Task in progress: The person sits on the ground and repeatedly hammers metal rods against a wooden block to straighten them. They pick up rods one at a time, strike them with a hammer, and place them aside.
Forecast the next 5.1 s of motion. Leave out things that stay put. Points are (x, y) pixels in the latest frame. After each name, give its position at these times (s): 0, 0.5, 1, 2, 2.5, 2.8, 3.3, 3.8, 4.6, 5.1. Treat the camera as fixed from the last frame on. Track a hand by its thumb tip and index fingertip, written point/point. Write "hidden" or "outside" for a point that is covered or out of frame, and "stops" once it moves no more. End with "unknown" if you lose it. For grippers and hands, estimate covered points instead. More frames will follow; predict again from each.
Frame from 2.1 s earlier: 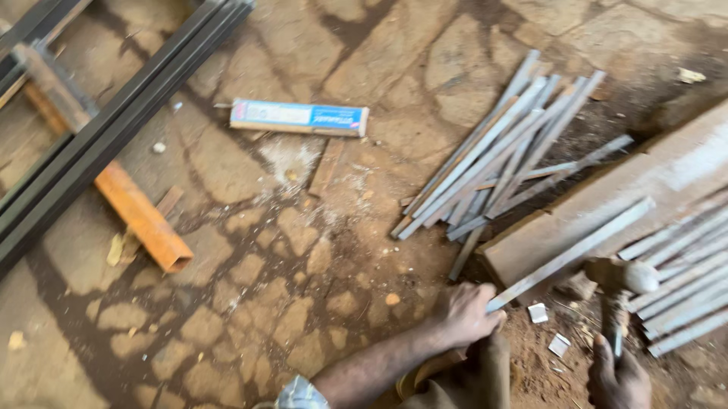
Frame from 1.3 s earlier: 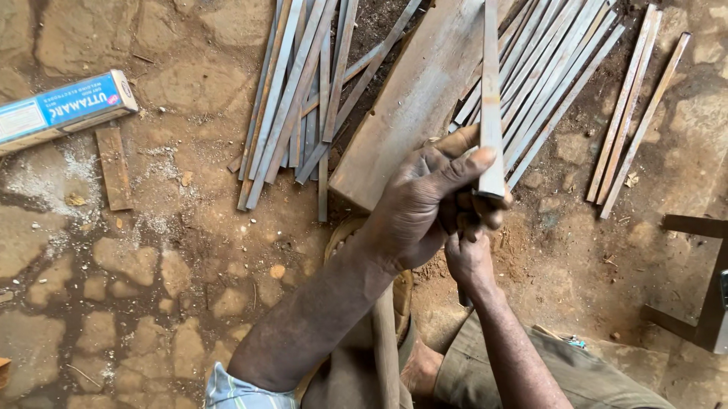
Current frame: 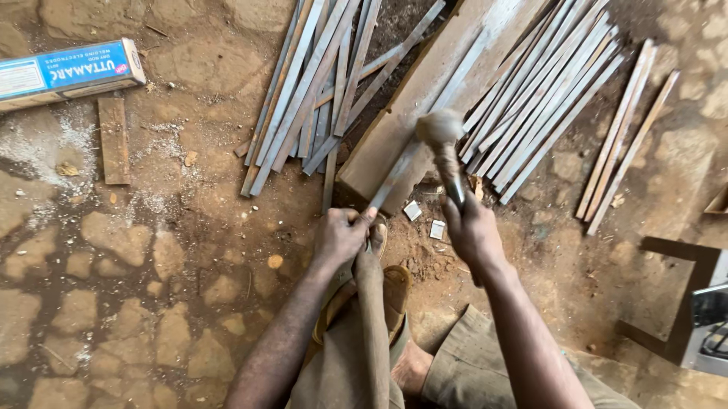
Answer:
short-handled sledge hammer: (450, 170) (450, 160) (461, 156) (449, 170) (457, 189) (456, 147) (455, 149) (469, 191) (439, 171) (441, 190)
flat metal rod: (430, 119) (430, 123) (414, 123) (384, 179) (473, 111) (518, 101) (496, 109) (436, 110) (433, 103) (428, 105)
left hand: (372, 212)/(361, 237) (370, 214)/(362, 235) (359, 219)/(354, 239) (331, 268)/(318, 292) (429, 174)/(457, 171) (493, 152)/(533, 145) (473, 159)/(515, 160) (387, 210)/(393, 216) (374, 200)/(371, 226) (368, 204)/(368, 220)
right hand: (457, 202)/(454, 196) (451, 204)/(453, 209) (456, 197)/(450, 207) (451, 208)/(451, 217) (447, 215)/(443, 213) (439, 224)/(445, 209) (433, 229)/(443, 211) (451, 223)/(455, 235) (439, 203)/(441, 208) (441, 227)/(441, 234)

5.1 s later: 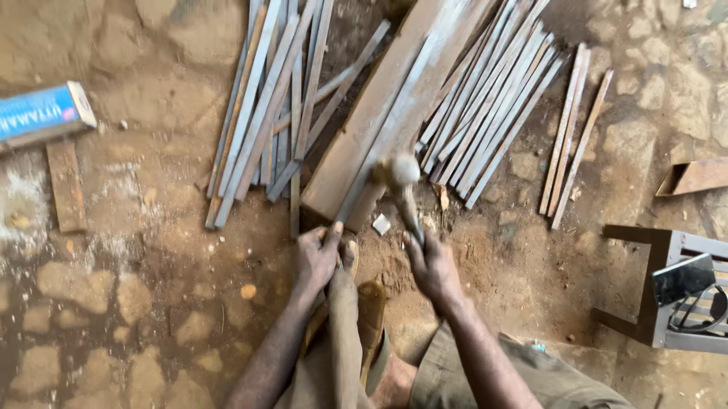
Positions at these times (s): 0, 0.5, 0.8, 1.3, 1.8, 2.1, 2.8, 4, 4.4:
short-handled sledge hammer: (407, 208) (399, 250) (398, 261) (419, 238) (417, 265) (419, 270) (439, 228) (421, 164) (418, 180)
flat metal rod: (386, 131) (291, 161) (451, 80) (410, 122) (456, 142) (445, 134) (371, 169) (335, 231) (330, 233)
left hand: (339, 229)/(341, 244) (431, 149)/(419, 155) (416, 133)/(404, 136) (372, 209)/(370, 205) (437, 195)/(467, 177) (431, 189)/(463, 173) (322, 261)/(334, 269) (283, 317)/(280, 345) (279, 330)/(278, 358)
right hand: (411, 243)/(413, 250) (400, 284)/(410, 283) (400, 289)/(401, 285) (414, 263)/(416, 264) (406, 272)/(417, 256) (408, 269)/(408, 262) (437, 266)/(433, 276) (416, 193)/(415, 200) (410, 205)/(410, 216)

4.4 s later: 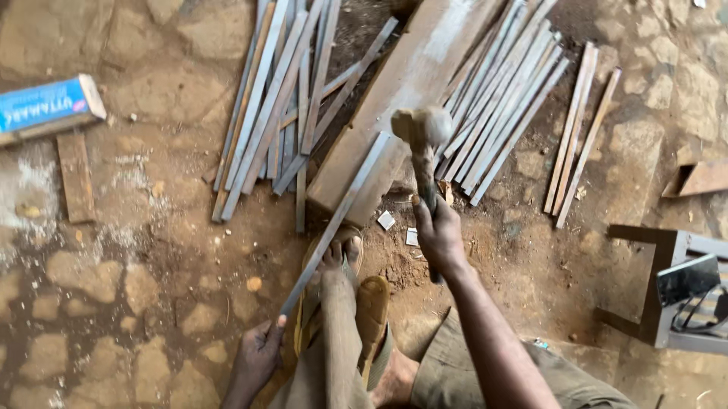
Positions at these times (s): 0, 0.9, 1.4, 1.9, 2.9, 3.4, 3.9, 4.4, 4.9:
short-handled sledge hammer: (424, 170) (408, 174) (420, 212) (424, 247) (408, 173) (423, 213) (439, 165) (410, 166) (422, 200)
flat metal rod: (334, 225) (323, 238) (333, 222) (470, 112) (449, 117) (394, 130) (383, 132) (376, 138) (407, 130)
left hand: (283, 322)/(282, 349) (273, 329)/(263, 321) (289, 308)/(283, 298) (446, 175)/(472, 182) (435, 174)/(463, 167) (354, 231)/(362, 243) (346, 225)/(352, 241) (342, 230)/(347, 245) (381, 197)/(394, 213)
right hand: (415, 196)/(415, 207) (414, 207)/(413, 220) (416, 238)/(419, 250) (413, 251)/(419, 243) (412, 254)/(412, 236) (415, 242)/(418, 246) (428, 204)/(425, 215) (412, 200)/(412, 212) (420, 227)/(417, 229)

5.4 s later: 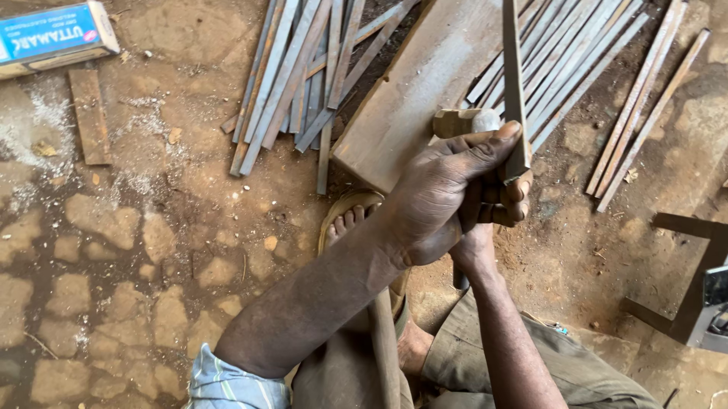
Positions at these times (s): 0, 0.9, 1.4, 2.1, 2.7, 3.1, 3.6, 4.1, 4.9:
short-handled sledge hammer: (464, 127) (495, 120) (458, 126) (461, 117) (457, 200) (460, 162) (514, 144) (473, 120) (442, 189)
flat metal rod: (513, 85) (417, 86) (417, 89) (538, 69) (512, 68) (455, 82) (419, 76) (418, 76) (419, 28)
left hand: (498, 136)/(521, 159) (349, 189)/(347, 218) (354, 187)/(354, 207) (507, 122)/(555, 108) (492, 113)/(518, 117) (427, 157)/(429, 140) (361, 173)/(368, 187) (357, 175)/(359, 182) (416, 11)/outside
right hand: (442, 207)/(450, 189) (472, 187)/(466, 192) (455, 184)/(449, 196) (454, 211)/(447, 210) (448, 204)/(445, 219) (448, 208)/(448, 218) (478, 221)/(469, 223) (449, 188)/(449, 196) (438, 242)/(440, 241)

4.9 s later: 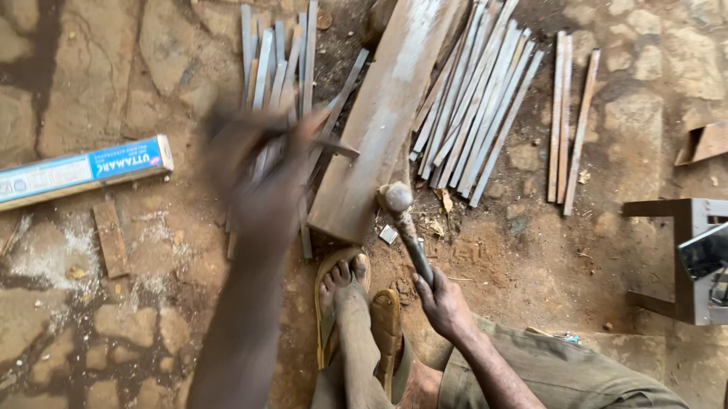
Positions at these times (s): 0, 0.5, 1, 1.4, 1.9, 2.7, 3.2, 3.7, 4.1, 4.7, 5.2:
short-handled sledge hammer: (408, 233) (410, 237) (422, 272) (414, 250) (391, 196) (396, 193) (397, 192) (439, 206) (401, 169) (388, 154) (405, 164)
flat metal rod: (313, 139) (387, 136) (431, 132) (418, 132) (397, 136) (386, 135) (380, 142) (365, 155) (370, 166) (336, 234) (337, 248)
left hand: (309, 130)/(294, 129) (361, 210)/(367, 202) (425, 187)/(448, 189) (415, 196)/(441, 176) (393, 189)/(420, 176) (393, 193)/(422, 182) (378, 186)/(422, 176) (346, 263)/(331, 240) (344, 274)/(335, 259) (303, 334)/(309, 343) (304, 356)/(309, 371)
right hand: (418, 279)/(422, 279) (415, 275)/(419, 273) (415, 282)/(420, 279) (420, 286)/(419, 274) (415, 285)/(413, 277) (422, 282)/(422, 283) (421, 284)/(421, 284) (442, 268)/(441, 276) (414, 219)/(416, 220) (403, 209)/(405, 220) (404, 217)/(404, 225)

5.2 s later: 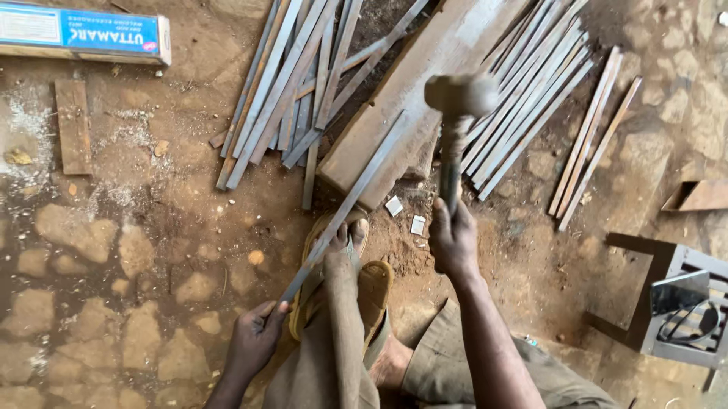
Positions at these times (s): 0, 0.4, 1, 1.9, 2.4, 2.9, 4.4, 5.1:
short-handled sledge hammer: (454, 142) (452, 138) (442, 184) (450, 137) (444, 175) (414, 152) (420, 306) (420, 306)
flat metal rod: (345, 207) (352, 210) (497, 104) (524, 83) (448, 106) (402, 106) (319, 63) (301, 59)
flat metal rod: (536, 130) (536, 130) (536, 130) (536, 130) (536, 130) (536, 130) (583, 124) (533, 175)
left hand: (284, 308)/(285, 323) (279, 323)/(277, 300) (437, 197)/(443, 197) (496, 146)/(523, 143) (393, 197)/(409, 204) (342, 196)/(344, 210) (250, 179)/(257, 170) (416, 259)/(424, 241)
right hand: (435, 199)/(430, 206) (440, 202)/(433, 212) (436, 226)/(432, 237) (427, 228)/(428, 213) (432, 224)/(431, 233) (419, 211)/(417, 218) (481, 179)/(503, 176) (437, 266)/(434, 239)

